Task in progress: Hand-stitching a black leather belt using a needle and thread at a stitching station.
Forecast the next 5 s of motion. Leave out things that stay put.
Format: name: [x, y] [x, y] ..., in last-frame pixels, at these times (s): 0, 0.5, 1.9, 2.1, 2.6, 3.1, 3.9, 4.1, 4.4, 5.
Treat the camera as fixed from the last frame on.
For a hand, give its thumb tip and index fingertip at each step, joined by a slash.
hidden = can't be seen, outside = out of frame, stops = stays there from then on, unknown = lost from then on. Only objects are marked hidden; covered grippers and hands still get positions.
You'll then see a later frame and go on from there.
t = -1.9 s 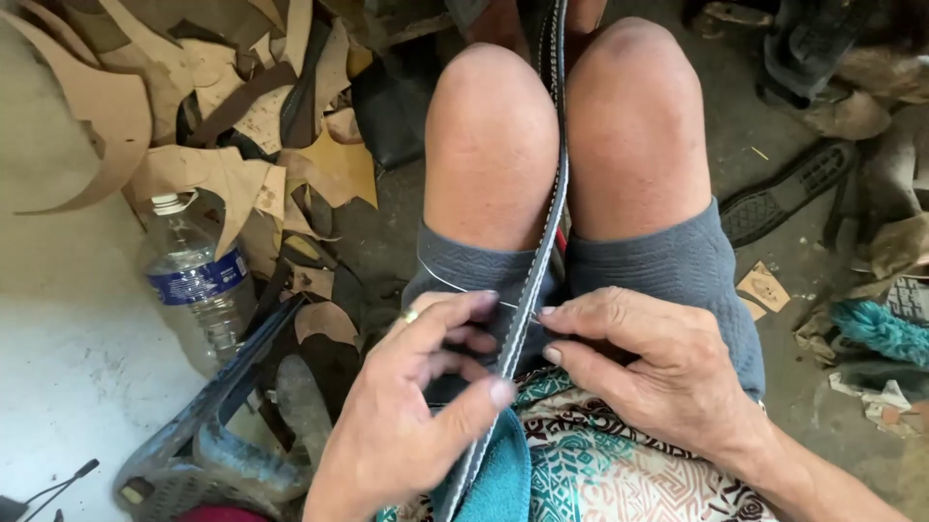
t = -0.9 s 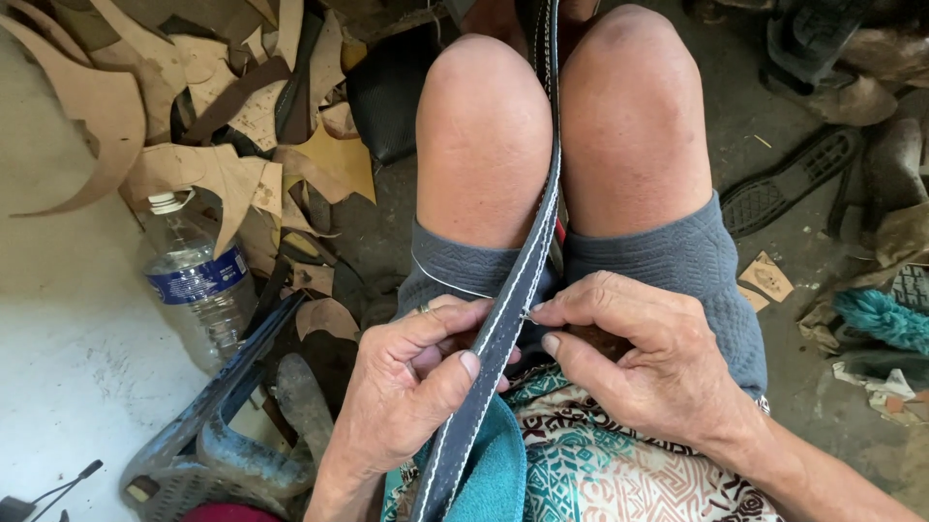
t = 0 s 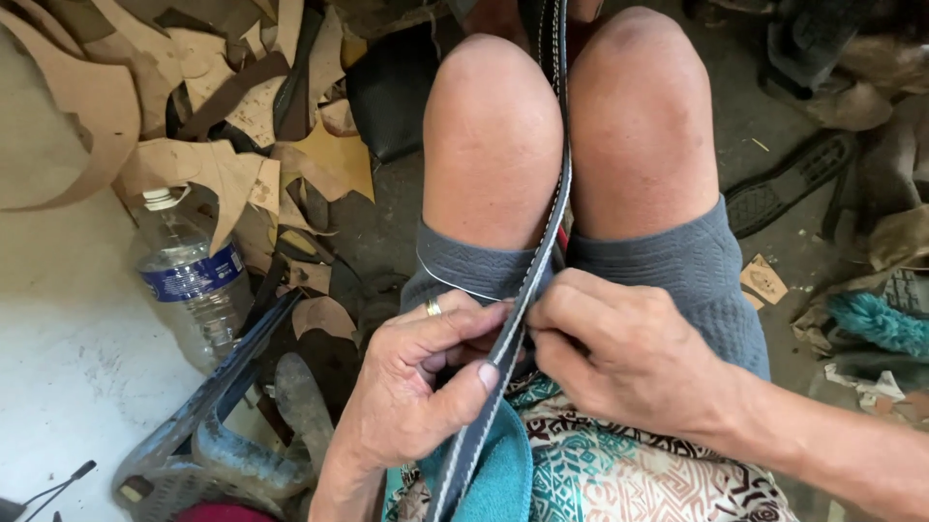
black leather belt with white stitching: [543, 261] [565, 264] [559, 270] [558, 270] [555, 271] [560, 272] [549, 270] stops
white thread: [441, 281] [432, 265] [419, 289] [419, 288] [419, 290] [424, 301] [448, 289] stops
left hand: [495, 369]/[513, 308] [481, 329]/[487, 339] [518, 346]/[533, 321] [519, 345]/[531, 321] [515, 347]/[530, 323] [474, 421]/[491, 437] [506, 383]/[515, 325] [500, 382]/[514, 326] [498, 383]/[513, 324] [511, 389]/[531, 331]
right hand: [546, 329]/[538, 334] [581, 345]/[591, 314] [599, 330]/[590, 296] [616, 334]/[597, 285] [591, 334]/[578, 286] [574, 426]/[553, 417] [568, 348]/[556, 337] [568, 349]/[556, 336] [566, 350]/[554, 337] [571, 342]/[555, 346]

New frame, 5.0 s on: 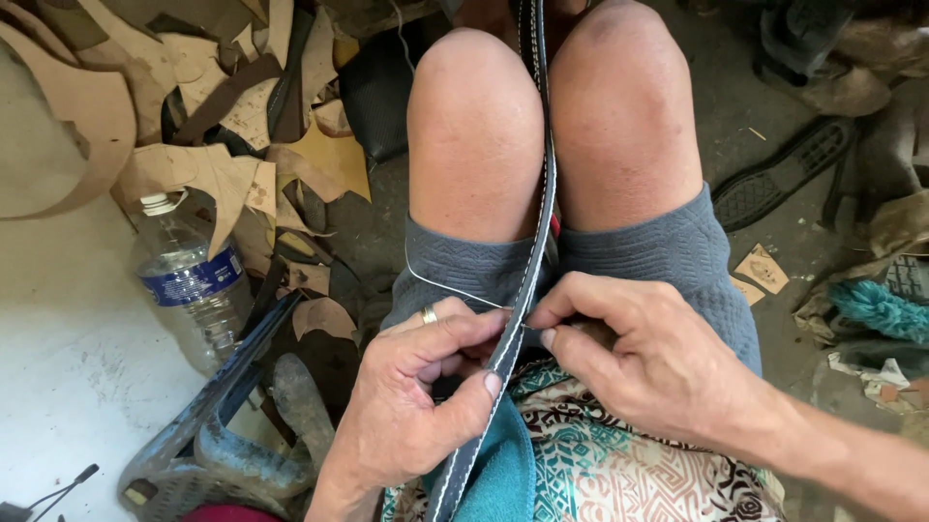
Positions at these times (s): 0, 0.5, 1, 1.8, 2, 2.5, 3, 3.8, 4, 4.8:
wooden-handled stitching awl: [584, 331] [570, 329] [558, 327] [573, 332] [575, 330] [578, 326] [582, 321] hidden hidden [587, 345]
white thread: [430, 283] [427, 284] [421, 281] [393, 281] [396, 279] [395, 286] [398, 283] [396, 285] [392, 285] [431, 288]
left hand: [495, 378]/[515, 320] [478, 362]/[501, 314] [487, 374]/[501, 314] [422, 365]/[436, 377] [491, 332]/[514, 318] [498, 353]/[515, 345] [499, 340]/[514, 324] [463, 355]/[497, 344] [465, 386]/[498, 377] [483, 381]/[495, 325]
right hand: [555, 331]/[541, 335] [529, 335]/[527, 326] [539, 329]/[529, 332] [555, 346]/[555, 324] [551, 336]/[567, 343] [556, 337]/[572, 348] [589, 329]/[572, 287] [524, 449]/[508, 437] [552, 469]/[533, 464] [551, 346]/[542, 334]

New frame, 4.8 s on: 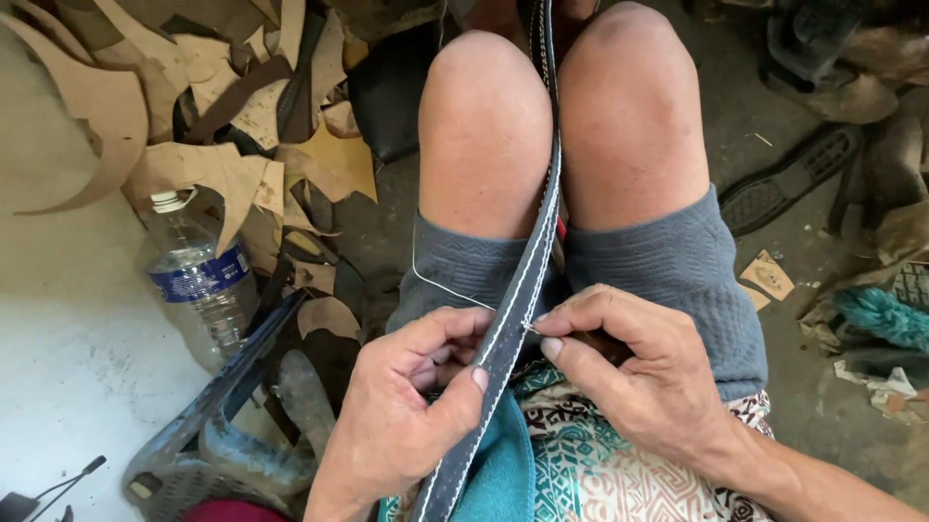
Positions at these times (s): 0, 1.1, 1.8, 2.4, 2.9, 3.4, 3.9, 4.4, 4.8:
white thread: [433, 283] [428, 284] [421, 282] [488, 325] [403, 275] [411, 279] [414, 280] stops
left hand: [483, 375]/[496, 321] [492, 368]/[506, 316] [484, 363]/[496, 314] [463, 325]/[464, 334] [457, 330]/[484, 314] [477, 366]/[501, 324] [481, 361]/[509, 337] [473, 349]/[492, 335] [468, 345]/[484, 336]
right hand: [551, 342]/[542, 330] [543, 333]/[523, 323] [535, 347]/[524, 330] [539, 352]/[550, 319] [534, 340]/[537, 339] [545, 338]/[557, 344] [558, 343]/[554, 314] [586, 350]/[575, 304] [575, 354]/[565, 310]

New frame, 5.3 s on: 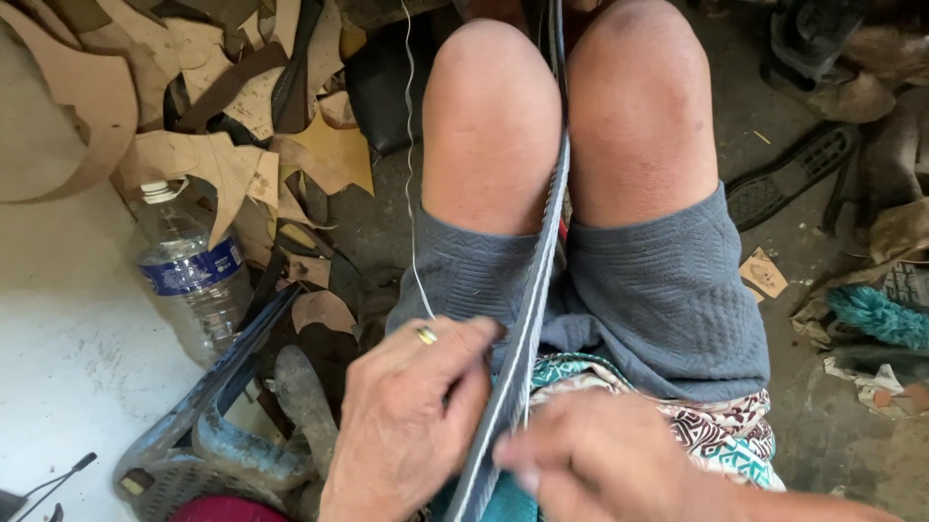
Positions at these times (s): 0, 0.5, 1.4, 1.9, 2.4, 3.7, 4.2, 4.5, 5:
wooden-handled stitching awl: [586, 346] [576, 348] [586, 343] [579, 326] hidden hidden hidden hidden [592, 339]
white thread: [417, 276] [389, 297] [441, 280] [440, 282] [433, 280] [405, 269] stops
left hand: [475, 359]/[503, 334] [354, 458]/[386, 479] [482, 363]/[499, 315] [494, 371]/[514, 323] [487, 366]/[504, 317] [473, 331]/[500, 318] [488, 360]/[509, 342] [496, 352]/[523, 336] [497, 345]/[519, 321]
right hand: [536, 439]/[524, 426] [546, 355]/[539, 336] [543, 341]/[534, 335] [541, 338]/[542, 346] [532, 340]/[523, 338] [538, 337]/[532, 335] [546, 340]/[546, 328] [555, 339]/[550, 314] [589, 345]/[574, 304]

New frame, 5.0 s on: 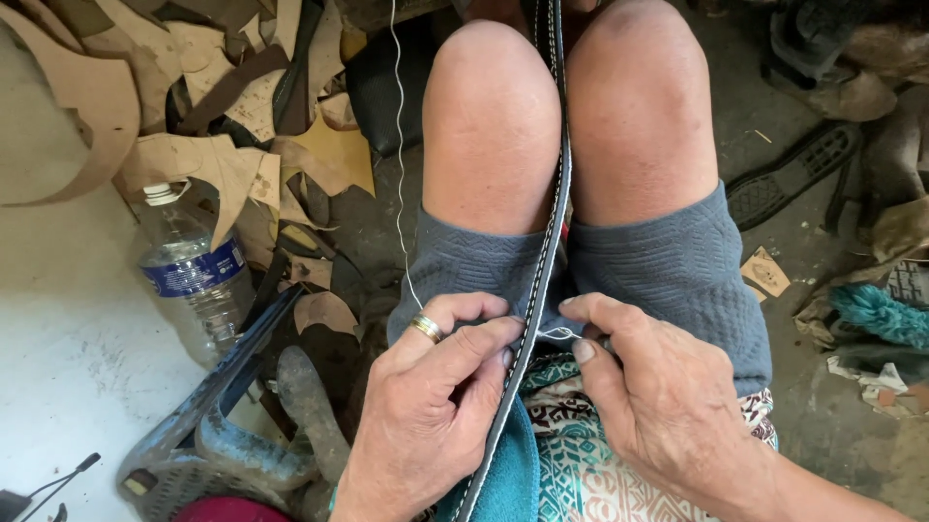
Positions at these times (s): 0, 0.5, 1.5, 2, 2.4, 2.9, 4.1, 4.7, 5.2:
black leather belt with white stitching: [547, 261] [544, 261] [540, 266] [538, 265] [538, 264] [537, 264] [524, 263] [539, 261] [551, 265]
wooden-handled stitching awl: [592, 341] [591, 344] [588, 353] [583, 352] [584, 342] [588, 336] [553, 335] [578, 354] [595, 359]
white thread: [408, 278] [410, 278] [444, 288] [443, 287] [443, 287] [444, 284] [431, 283] [415, 261] [413, 278]
left hand: [497, 348]/[520, 323] [476, 349]/[506, 326] [490, 380]/[503, 328] [482, 371]/[501, 328] [477, 366]/[494, 324] [479, 361]/[496, 325] [479, 375]/[498, 325] [482, 340]/[496, 292] [450, 383]/[455, 383]
right hand: [589, 347]/[574, 306] [544, 406]/[533, 374] [546, 354]/[538, 345] [541, 351]/[534, 344] [542, 343]/[538, 335] [541, 343]/[540, 339] [533, 344]/[522, 346] [538, 369]/[551, 339] [559, 374]/[556, 336]

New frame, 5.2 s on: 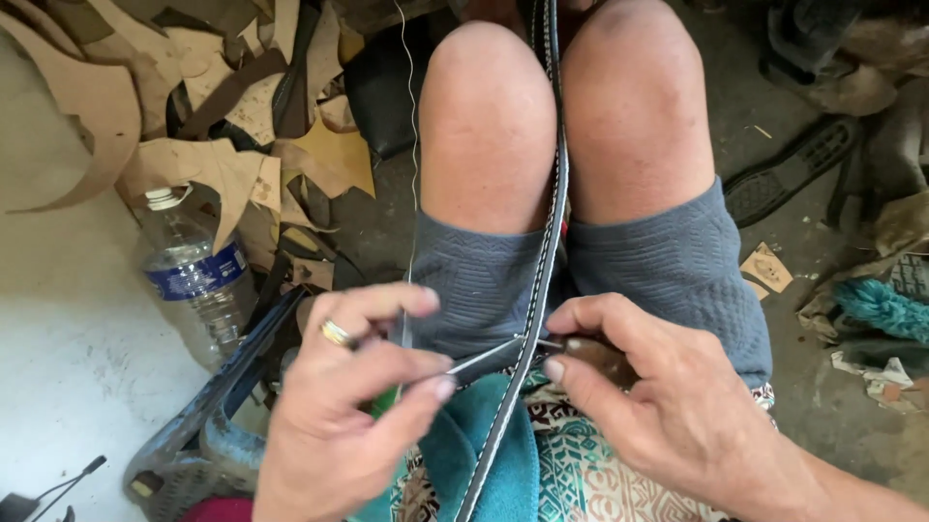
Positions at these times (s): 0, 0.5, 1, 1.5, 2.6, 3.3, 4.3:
white thread: [409, 276] [405, 273] [405, 276] [403, 275] [402, 277] [420, 278] [441, 290]
left hand: [447, 379]/[452, 379] [487, 344]/[512, 326] [493, 361]/[517, 344] [496, 357]/[508, 333] [492, 358]/[504, 335] [461, 393]/[472, 427] [487, 380]/[501, 341]
right hand: [557, 370]/[553, 332] [540, 352]/[555, 359] [546, 348]/[541, 320] [578, 351]/[564, 308] [568, 357]/[566, 311] [552, 444]/[528, 428] [542, 355]/[536, 352]

